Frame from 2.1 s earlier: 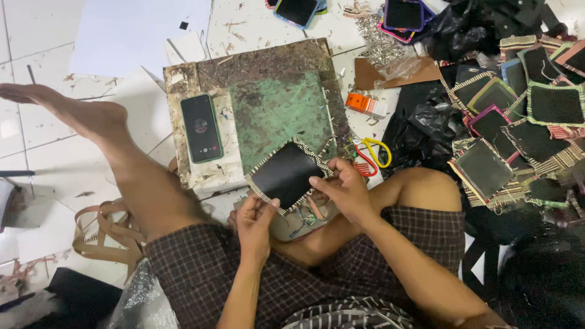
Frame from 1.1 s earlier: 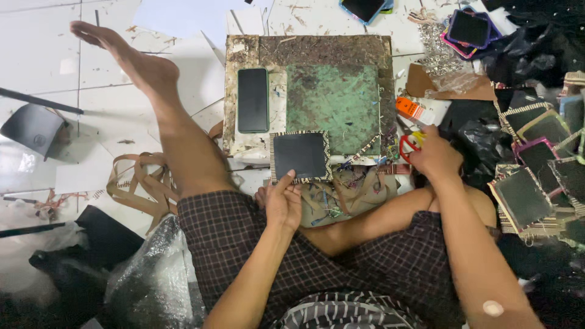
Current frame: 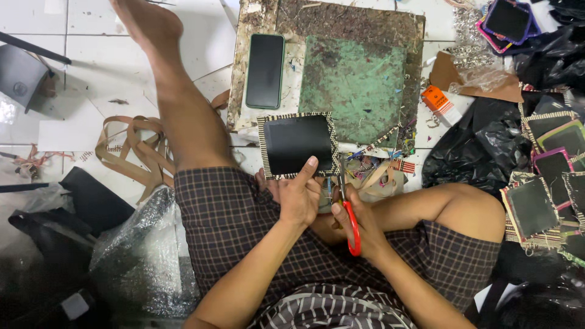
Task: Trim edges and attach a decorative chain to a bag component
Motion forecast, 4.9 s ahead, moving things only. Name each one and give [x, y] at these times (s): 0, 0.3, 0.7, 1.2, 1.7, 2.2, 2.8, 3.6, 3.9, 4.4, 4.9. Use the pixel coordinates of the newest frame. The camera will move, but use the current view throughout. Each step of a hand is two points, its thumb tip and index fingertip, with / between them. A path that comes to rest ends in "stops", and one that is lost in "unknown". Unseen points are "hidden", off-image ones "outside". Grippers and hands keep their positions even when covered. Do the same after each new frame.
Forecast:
black square bag panel with striped woven trim: [298, 144] [296, 146] [298, 146] [304, 146] [310, 151] [320, 155] [308, 149] [312, 154] [312, 153] [343, 182] [329, 146]
scissors with red and yellow handles: [346, 206] [345, 204] [346, 206] [349, 202] [354, 198] [362, 190] [372, 187] [374, 187] [374, 187] [392, 178] [387, 179]
left hand: [302, 160]/[269, 159] [311, 158]/[282, 155] [319, 150]/[291, 150] [325, 151]/[312, 163] [331, 155]/[322, 157] [340, 163]/[332, 164] [321, 168]/[301, 149] [316, 175]/[307, 153] [316, 178]/[306, 154] [339, 193]/[339, 176] [318, 167]/[312, 161]
right hand: [333, 202]/[331, 200] [333, 199]/[332, 197] [336, 203]/[336, 205] [339, 196]/[337, 199] [341, 190]/[342, 189] [349, 185]/[353, 187] [366, 189]/[358, 189] [362, 192]/[360, 192] [363, 192]/[362, 193] [366, 184]/[379, 166] [379, 174]/[370, 178]

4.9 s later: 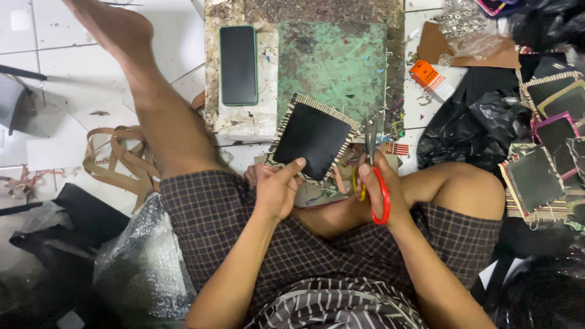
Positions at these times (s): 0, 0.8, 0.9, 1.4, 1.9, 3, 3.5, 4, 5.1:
black square bag panel with striped woven trim: [313, 139] [306, 139] [307, 138] [323, 171] [297, 178] [294, 155] [289, 148] [289, 149] [303, 162]
scissors with red and yellow handles: [372, 169] [364, 173] [365, 173] [383, 162] [364, 185] [367, 179] [356, 191] stops
left hand: [304, 161]/[297, 156] [297, 162]/[286, 149] [300, 161]/[288, 146] [297, 180]/[292, 167] [290, 173]/[285, 158] [273, 166]/[267, 153] [271, 164]/[263, 149] [276, 159]/[268, 142] [297, 168]/[289, 144]
right hand: [362, 164]/[356, 168] [351, 171]/[352, 177] [354, 169]/[355, 174] [364, 164]/[363, 154] [350, 192]/[348, 183] [352, 188]/[354, 181] [336, 201]/[345, 191] [336, 198]/[345, 192] [337, 190]/[341, 182]

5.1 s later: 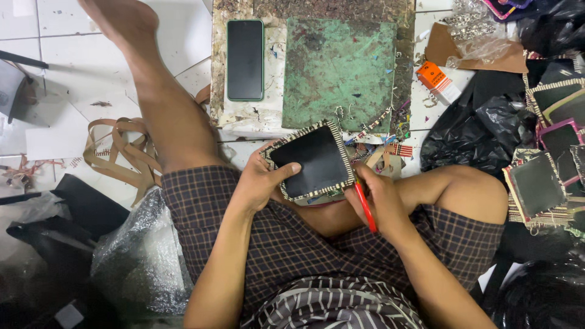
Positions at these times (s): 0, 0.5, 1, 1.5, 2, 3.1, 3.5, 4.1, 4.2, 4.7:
black square bag panel with striped woven trim: [310, 161] [312, 165] [319, 196] [332, 159] [304, 153] [309, 160] [307, 158] [307, 159] [308, 161] [311, 156]
scissors with red and yellow handles: [359, 188] [361, 187] [383, 163] [384, 163] [369, 179] [368, 182] [367, 181] [368, 183] [371, 179] [414, 164]
left hand: [304, 166]/[296, 141] [307, 175]/[301, 149] [305, 192]/[301, 171] [325, 172]/[321, 151] [301, 162]/[295, 139] [300, 165]/[300, 147] [296, 164]/[297, 144] [299, 166]/[299, 145] [300, 167]/[300, 145] [307, 168]/[303, 140]
right hand: [343, 189]/[347, 182] [351, 189]/[352, 180] [378, 159]/[367, 162] [350, 171]/[369, 156] [355, 179]/[354, 180] [352, 183]/[357, 183] [352, 184]/[356, 183] [351, 186]/[358, 189] [349, 184]/[357, 184] [389, 147]/[403, 140]

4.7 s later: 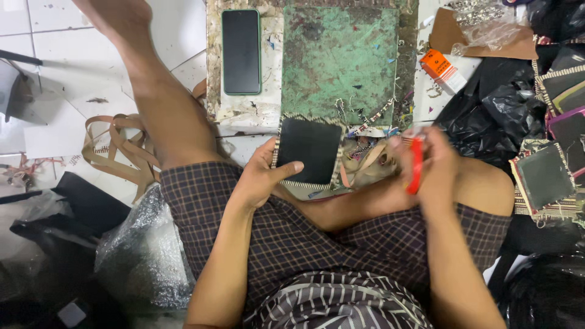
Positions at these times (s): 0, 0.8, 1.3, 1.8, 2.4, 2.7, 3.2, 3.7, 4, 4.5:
black square bag panel with striped woven trim: [309, 152] [302, 137] [278, 125] [293, 140] [311, 148] [309, 149] [315, 153] [321, 161] [327, 163] [328, 164]
scissors with red and yellow handles: [416, 157] [432, 117] stops
left hand: [305, 164]/[301, 135] [292, 149]/[283, 119] [277, 144]/[261, 121] [290, 153]/[274, 127] [311, 161]/[297, 131] [310, 161]/[296, 132] [312, 166]/[300, 137] [318, 175]/[311, 144] [321, 176]/[315, 145] [323, 177]/[316, 145]
right hand: [390, 140]/[404, 133] [342, 182]/[342, 183] [290, 216]/[279, 206] [340, 159]/[329, 162] [352, 147]/[330, 154] [344, 151]/[327, 147] [354, 145]/[336, 147] [345, 151]/[347, 163] [370, 146]/[356, 142] [365, 142]/[351, 150]

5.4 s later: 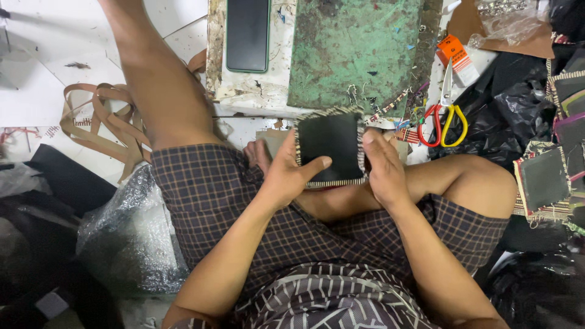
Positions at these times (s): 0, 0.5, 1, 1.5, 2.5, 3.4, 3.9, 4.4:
black square bag panel with striped woven trim: [330, 148] [316, 135] [324, 147] [332, 164] [316, 128] [330, 138] [330, 138] [335, 144]
left hand: [330, 160]/[321, 125] [320, 146]/[303, 120] [324, 159]/[312, 127] [312, 149]/[299, 112] [327, 141]/[305, 118] [337, 154]/[319, 128] [337, 155]/[320, 131] [342, 161]/[328, 133]
right hand: [378, 139]/[365, 143] [362, 141]/[353, 150] [357, 144]/[351, 153] [346, 155]/[352, 134] [350, 144]/[332, 135] [376, 143]/[359, 137] [365, 139]/[357, 153] [369, 134]/[364, 148]

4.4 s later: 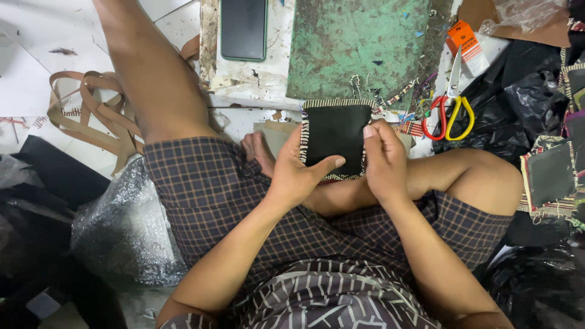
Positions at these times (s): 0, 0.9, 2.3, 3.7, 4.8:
black square bag panel with striped woven trim: [336, 139] [329, 134] [326, 125] [319, 125] [354, 93]
left hand: [343, 157]/[329, 128] [337, 151]/[319, 123] [329, 142]/[310, 118] [323, 138]/[303, 115] [338, 67]/[342, 46]
right hand: [372, 128]/[366, 143] [371, 129]/[352, 132] [340, 142]/[347, 127] [362, 131]/[354, 139] [353, 58]/[356, 44]

